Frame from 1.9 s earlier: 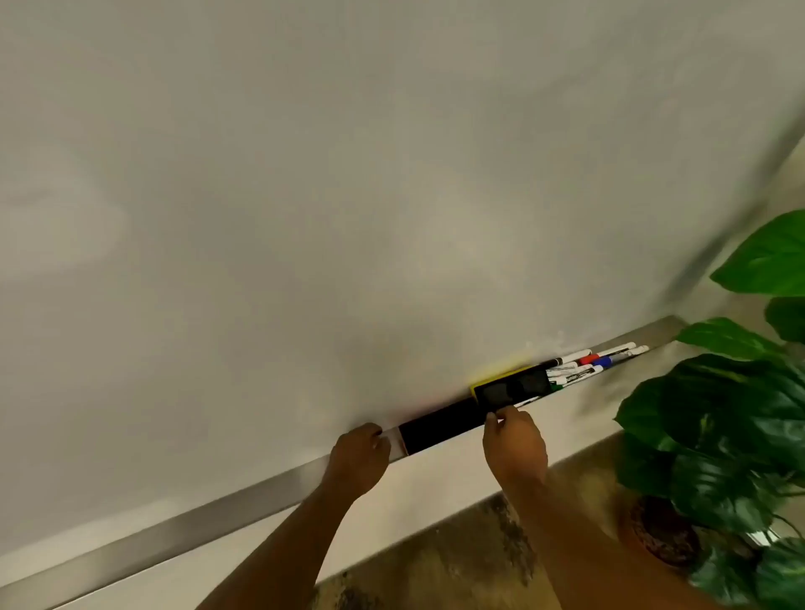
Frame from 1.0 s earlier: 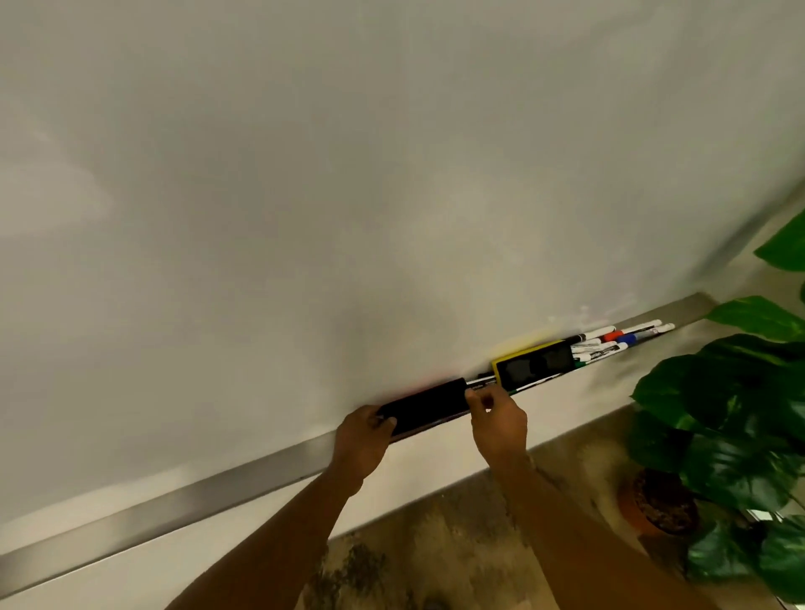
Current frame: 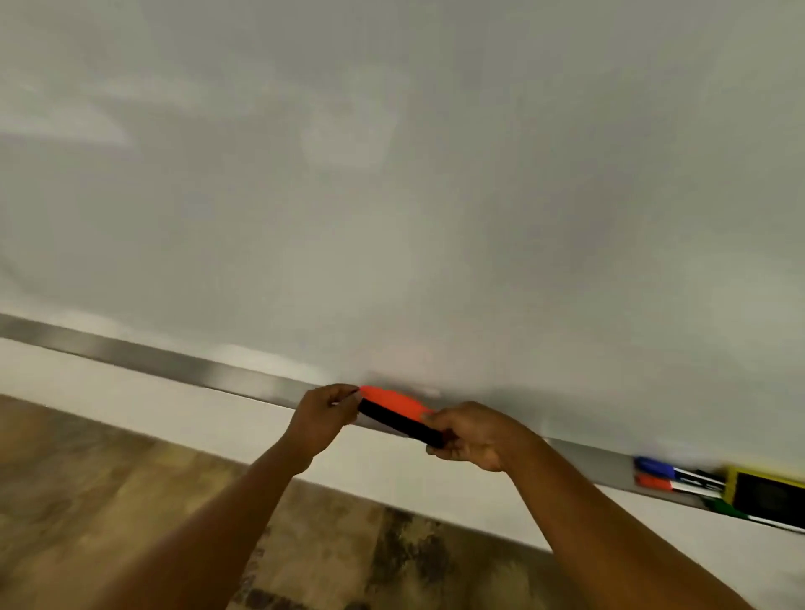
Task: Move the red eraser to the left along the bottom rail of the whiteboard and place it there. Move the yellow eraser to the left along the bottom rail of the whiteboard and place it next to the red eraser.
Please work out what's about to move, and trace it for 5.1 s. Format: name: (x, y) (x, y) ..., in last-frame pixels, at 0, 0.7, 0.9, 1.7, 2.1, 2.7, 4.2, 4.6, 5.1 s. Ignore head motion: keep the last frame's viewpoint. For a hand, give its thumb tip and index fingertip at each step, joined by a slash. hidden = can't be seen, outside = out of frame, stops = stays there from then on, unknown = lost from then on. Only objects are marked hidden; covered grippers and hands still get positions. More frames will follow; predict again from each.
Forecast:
red whiteboard eraser: (400, 414) (233, 365) (194, 353) (123, 347) (121, 349) (108, 346) hidden hidden hidden
yellow whiteboard eraser: (767, 497) (767, 497) (767, 497) (767, 497) (767, 497) (767, 497) (767, 497) (749, 493) (757, 494)
left hand: (358, 399)/(366, 398) (187, 358)/(194, 360) (154, 343)/(154, 350) (89, 341)/(92, 346) (83, 344)/(78, 348) (115, 352)/(108, 372) (598, 472)/(595, 480) (710, 502)/(713, 510) (745, 497)/(743, 505)
right hand: (421, 420)/(422, 426) (233, 380)/(254, 370) (194, 369)/(210, 338) (129, 353)/(130, 356) (122, 357)/(123, 360) (134, 347)/(137, 351) (638, 455)/(650, 466) outside outside

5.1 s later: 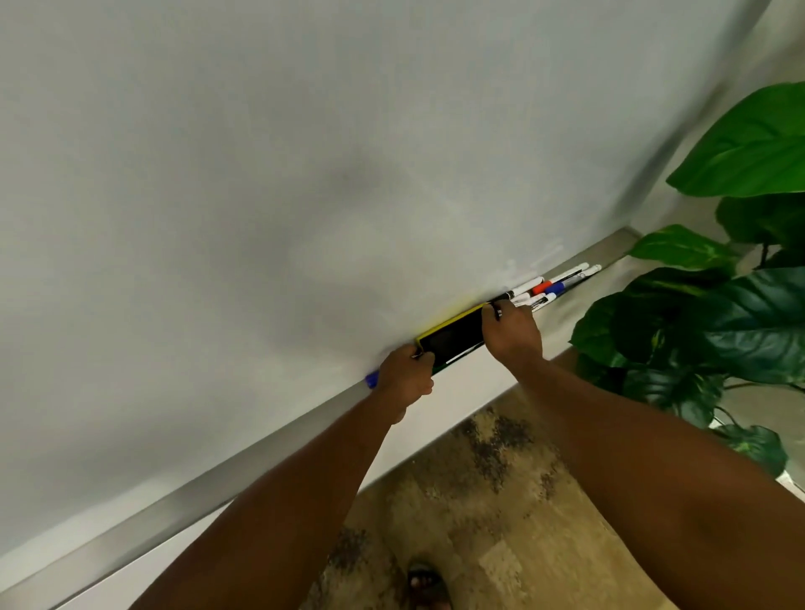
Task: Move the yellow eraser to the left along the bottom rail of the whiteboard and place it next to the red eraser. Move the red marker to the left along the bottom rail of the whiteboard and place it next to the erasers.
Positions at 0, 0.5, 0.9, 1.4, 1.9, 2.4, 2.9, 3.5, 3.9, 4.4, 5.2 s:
yellow whiteboard eraser: (455, 335) (418, 357) (268, 466) outside outside outside outside outside outside outside hidden
left hand: (429, 357)/(430, 366) (390, 376)/(390, 402) (221, 478)/(229, 515) outside outside outside outside outside outside (96, 511)/(110, 503) (387, 391)/(388, 384)
right hand: (490, 305)/(493, 312) (444, 308)/(457, 319) (302, 414)/(322, 409) (10, 582)/(45, 556) outside outside outside outside outside (79, 514)/(83, 498) (429, 373)/(417, 365)

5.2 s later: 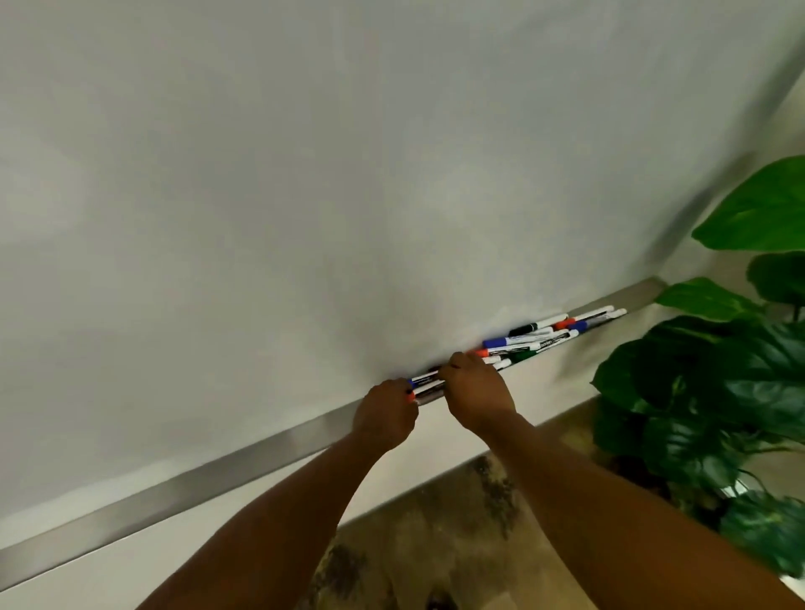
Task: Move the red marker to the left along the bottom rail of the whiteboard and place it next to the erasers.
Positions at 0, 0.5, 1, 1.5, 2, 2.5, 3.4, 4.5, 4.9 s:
red-capped marker: (428, 390) (429, 392) (431, 384) (455, 370) (468, 360) (483, 357) stops
pair of red-capped markers: (503, 350) (503, 350) (491, 351) (488, 352) (549, 331) (572, 317) (575, 328) (573, 327) (576, 316)
left hand: (410, 396)/(411, 391) (412, 394)/(411, 395) (423, 389)/(419, 389) (443, 377)/(440, 374) (454, 364)/(453, 361) (469, 359)/(469, 357) (478, 356)/(477, 352) stops
right hand: (450, 385)/(439, 376) (512, 359)/(499, 344) (513, 358)/(503, 343) (517, 360)/(501, 343) (555, 336)/(559, 326) (594, 320)/(579, 313) (599, 327)/(570, 312) (596, 329)/(569, 312) (600, 326)/(582, 302)

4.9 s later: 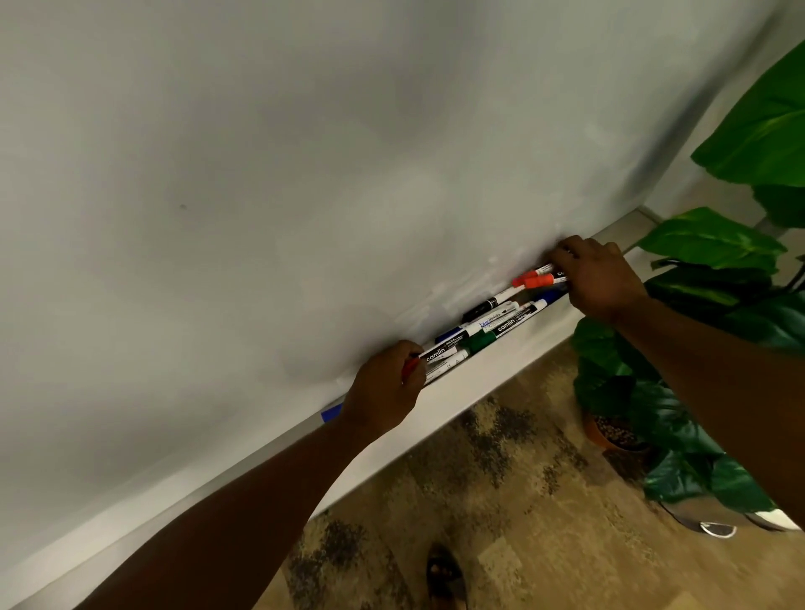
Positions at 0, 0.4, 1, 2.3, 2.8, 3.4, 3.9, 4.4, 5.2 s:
red-capped marker: (435, 353) (410, 367) (166, 506) outside outside outside stops
pair of red-capped markers: (546, 277) (470, 318) (214, 483) outside outside outside outside outside outside
left hand: (422, 361)/(422, 355) (386, 379)/(388, 370) (152, 512)/(161, 497) outside outside outside outside outside outside
right hand: (576, 290)/(552, 262) (496, 323)/(470, 299) (262, 464)/(228, 446) outside outside outside outside outside outside

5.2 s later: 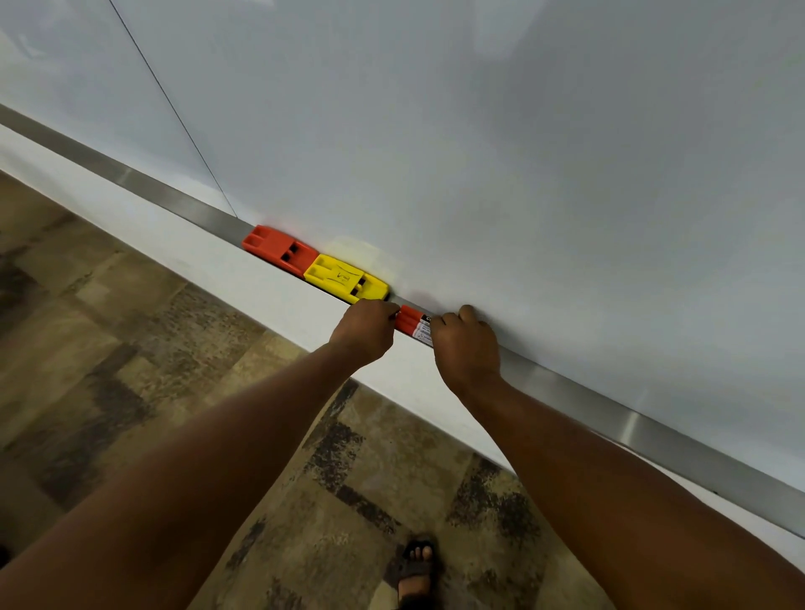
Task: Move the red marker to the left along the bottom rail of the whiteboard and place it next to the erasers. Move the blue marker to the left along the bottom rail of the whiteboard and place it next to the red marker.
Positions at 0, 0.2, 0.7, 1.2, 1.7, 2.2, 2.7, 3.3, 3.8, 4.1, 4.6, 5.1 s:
left hand: (388, 319)/(395, 313) (389, 318)/(393, 313) (400, 314)/(403, 305) (406, 313)/(410, 296) (397, 319)/(407, 307) (510, 343)/(510, 342) (773, 453)/(756, 459) outside outside outside outside outside
right hand: (447, 340)/(439, 328) (449, 340)/(440, 328) (499, 360)/(496, 360) (510, 377)/(497, 374) (499, 385)/(478, 360) (606, 410)/(590, 384) outside outside outside outside outside outside

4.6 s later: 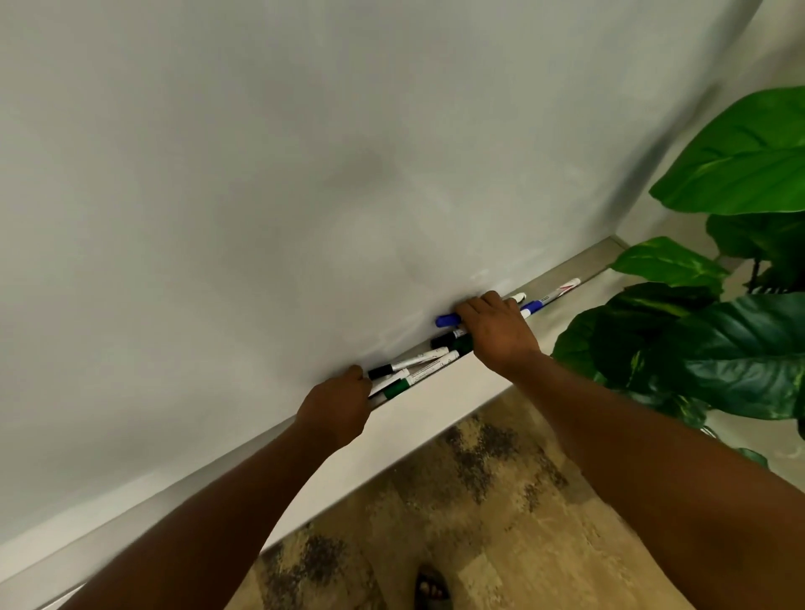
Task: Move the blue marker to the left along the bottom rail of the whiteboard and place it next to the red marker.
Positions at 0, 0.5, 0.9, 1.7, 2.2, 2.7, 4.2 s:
blue-capped marker: (384, 384) (393, 375) (415, 371) (389, 379) (287, 446) (51, 592) outside
pair of blue-capped markers: (458, 318) (516, 299) (535, 306) (535, 291) (363, 387) (158, 508) outside
left hand: (371, 395)/(365, 391) (384, 391)/(381, 375) (409, 381)/(410, 364) (385, 390)/(385, 371) (268, 460)/(275, 446) outside/(33, 599) outside
right hand: (473, 328)/(459, 315) (529, 308)/(518, 294) (556, 311)/(530, 296) (545, 306)/(528, 277) (359, 400)/(341, 379) (146, 534)/(123, 518) outside

